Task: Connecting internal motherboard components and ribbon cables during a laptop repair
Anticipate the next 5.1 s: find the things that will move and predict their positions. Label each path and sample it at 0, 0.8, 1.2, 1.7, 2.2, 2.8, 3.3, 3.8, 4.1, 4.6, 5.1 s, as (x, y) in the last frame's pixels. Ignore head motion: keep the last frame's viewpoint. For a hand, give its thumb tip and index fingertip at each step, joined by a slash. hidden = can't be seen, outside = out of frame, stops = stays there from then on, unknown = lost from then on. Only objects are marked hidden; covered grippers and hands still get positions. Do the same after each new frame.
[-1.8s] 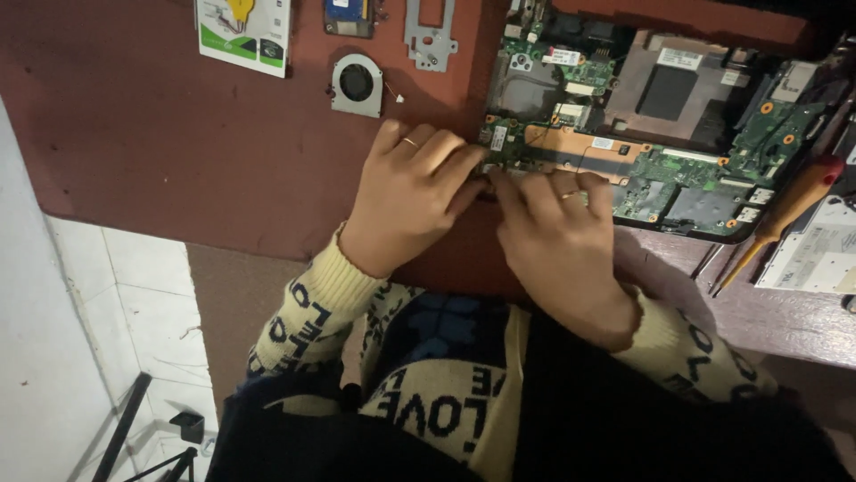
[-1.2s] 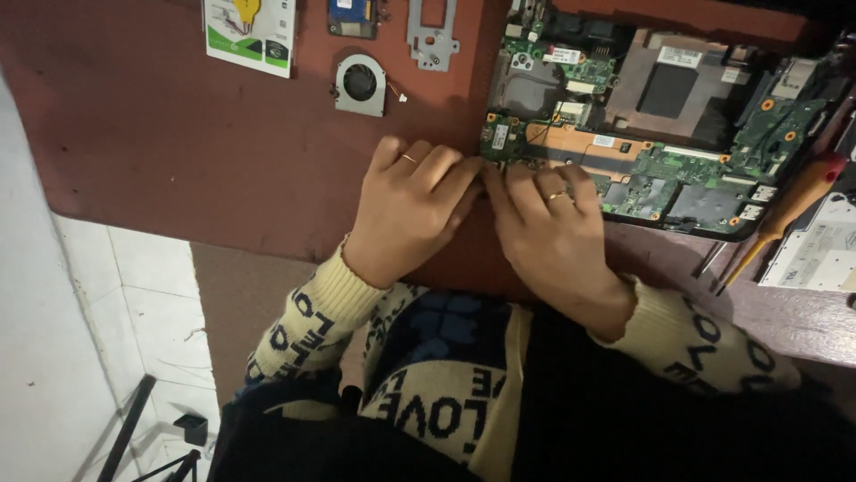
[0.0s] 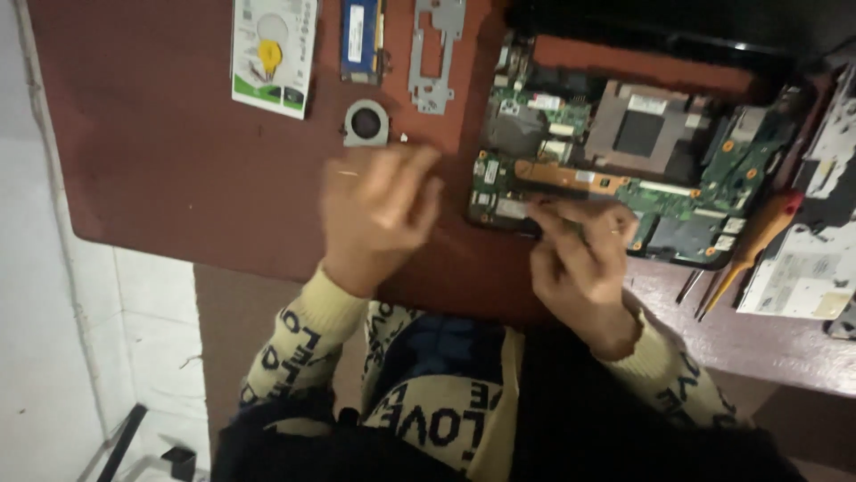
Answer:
small silver cooling fan: (366, 123) (407, 138) (500, 138) (521, 137) (518, 133) stops
yellow screwdriver with red cap: (753, 250) (753, 250) (753, 250) (753, 250) (753, 250) (753, 250) (753, 250) (784, 219) (820, 273) outside (777, 327)
tiny black screw: hidden hidden hidden hidden hidden hidden hidden hidden hidden (771, 335) (635, 247)
left hand: (431, 180)/(424, 154) (430, 180)/(372, 139) (479, 162)/(484, 101) (490, 157)/(507, 95) (495, 148)/(498, 93) (329, 135)/(321, 122) (337, 129)/(331, 123) (400, 139)/(397, 134) (639, 219)/(649, 218) (768, 334)/(770, 314) (638, 263)/(641, 214)
right hand: (554, 231)/(526, 209) (580, 165)/(557, 139) (575, 170)/(533, 157) (572, 164)/(544, 145) (574, 175)/(535, 158) (568, 136)/(534, 132) (618, 162)/(592, 148) (785, 230)/(843, 198) (819, 288)/outside outside outside

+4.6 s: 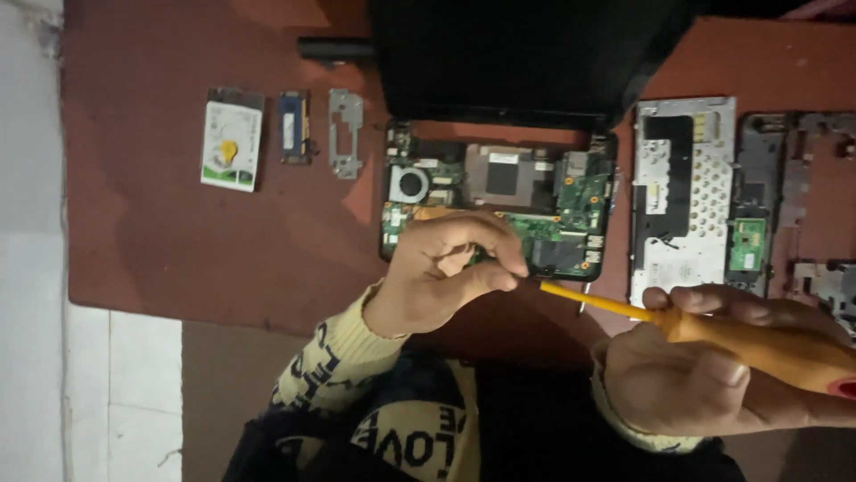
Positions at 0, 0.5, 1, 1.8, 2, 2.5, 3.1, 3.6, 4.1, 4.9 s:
yellow screwdriver with red cap: (702, 333) (620, 311) (405, 133) (383, 151) (375, 155) (387, 150) (376, 152) (370, 147) (385, 144) (384, 147)
tiny black screw: (519, 277) (448, 238) hidden hidden hidden hidden hidden hidden hidden hidden
left hand: (515, 276)/(516, 263) (453, 250)/(445, 213) (416, 220)/(402, 185) (411, 215)/(394, 179) (410, 218)/(393, 182) (395, 166)/(378, 154) (385, 174)/(378, 124) (376, 173)/(372, 100) (387, 177)/(380, 108) (384, 151)/(392, 150)
right hand: (686, 303)/(823, 320) (682, 362)/(699, 354) (421, 146)/(427, 104) (397, 167)/(391, 140) (385, 174)/(379, 148) (356, 146)/(413, 150) (348, 145)/(400, 144) (361, 163)/(395, 145) (364, 138)/(423, 153) (372, 177)/(352, 107)

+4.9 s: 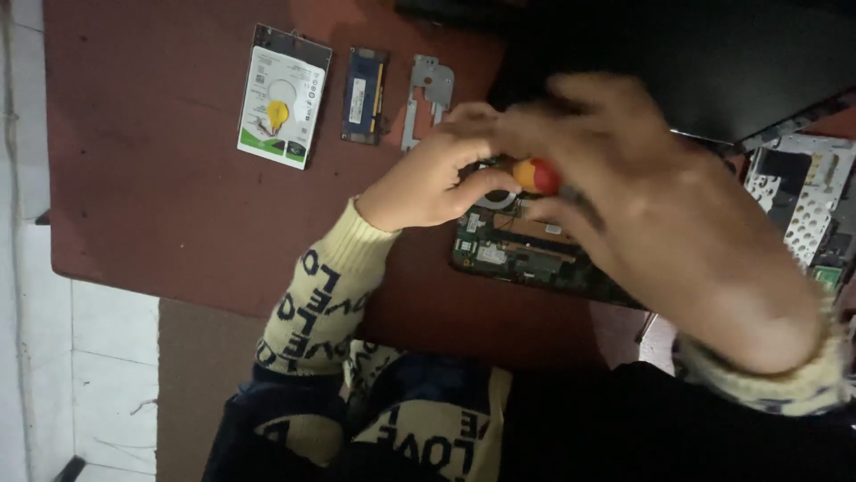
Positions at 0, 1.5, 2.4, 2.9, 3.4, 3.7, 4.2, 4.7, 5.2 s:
yellow screwdriver with red cap: (531, 175) (496, 174) (503, 181) (519, 177) (535, 172) (649, 260) (757, 316) (755, 349) (670, 272)
tiny black screw: hidden hidden hidden hidden hidden (492, 201) (600, 229) (594, 229) (533, 197)
left hand: (518, 174)/(521, 170) (335, 194)/(320, 168) (329, 176)/(333, 172) (356, 180)/(357, 176) (401, 196)/(402, 189) (476, 204)/(490, 195) (587, 228)/(603, 226) (587, 228)/(601, 224) (534, 203)/(550, 184)
right hand: (520, 216)/(522, 131) (528, 205)/(520, 186) (494, 201)/(523, 191) (519, 204)/(487, 192) (512, 168)/(542, 152) (728, 257)/(735, 259) (846, 344)/(845, 347) (806, 380)/(855, 392) (733, 293)/(766, 290)

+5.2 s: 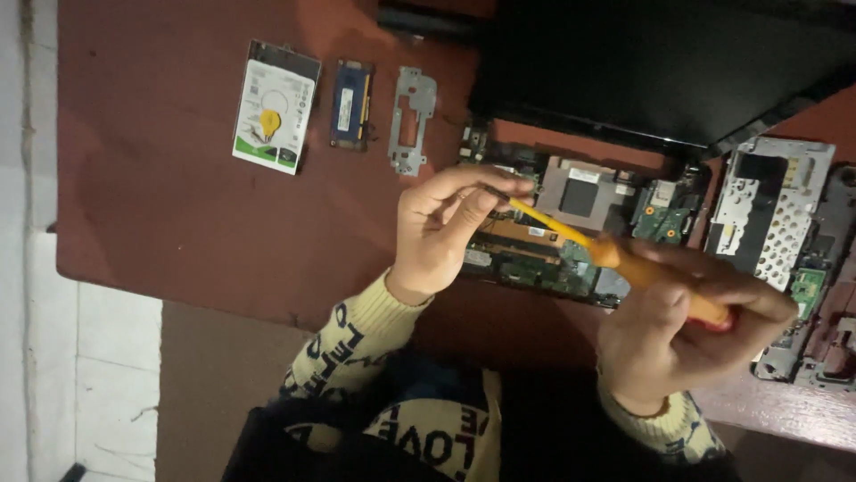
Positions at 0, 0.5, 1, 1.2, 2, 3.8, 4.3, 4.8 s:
yellow screwdriver with red cap: (622, 261) (566, 219) (531, 211) (520, 208) (505, 224) (587, 209) (557, 220) (554, 219)
left hand: (495, 198)/(511, 180) (476, 184)/(450, 128) (475, 186)/(456, 132) (479, 183)/(456, 133) (470, 193)/(454, 131) (464, 212)/(459, 185) (450, 202)/(459, 184) (449, 200)/(455, 180)
right hand: (677, 279)/(710, 277) (581, 198)/(633, 200) (530, 199)/(574, 193) (518, 204)/(560, 192) (493, 248)/(521, 247) (626, 210)/(620, 192) (573, 238)/(577, 207) (564, 235)/(576, 217)

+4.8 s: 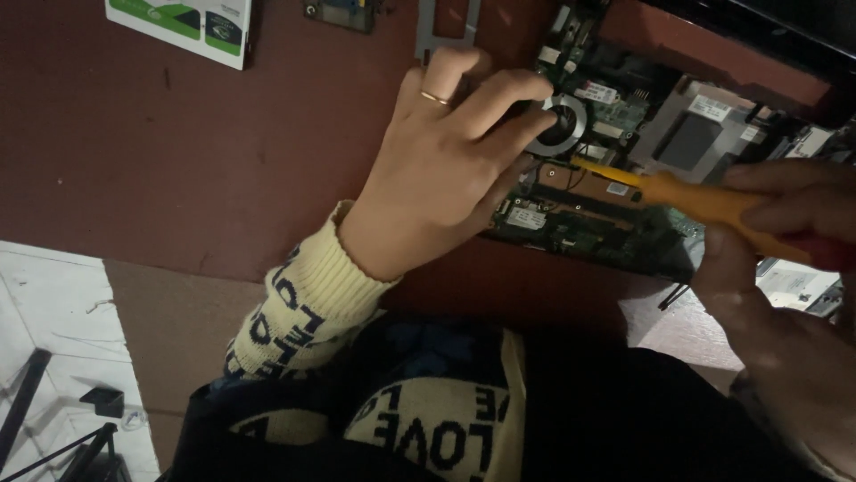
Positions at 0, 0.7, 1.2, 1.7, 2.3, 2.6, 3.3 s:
yellow screwdriver with red cap: (702, 204) (724, 214) (761, 260) (747, 289) (749, 298) (713, 318) (708, 231)
tiny black screw: hidden hidden (572, 194) (594, 220) (604, 223) (582, 225) hidden
left hand: (525, 141)/(547, 113) (552, 165)/(563, 135) (564, 190)/(570, 183) (585, 217)/(598, 207) (588, 210)/(607, 209) (573, 221)/(590, 209) (553, 198)/(575, 196)
right hand: (713, 232)/(749, 211) (785, 249)/(778, 201) outside/(816, 256) (814, 333)/outside (831, 379)/outside (756, 335)/(729, 293) (718, 253)/(733, 195)

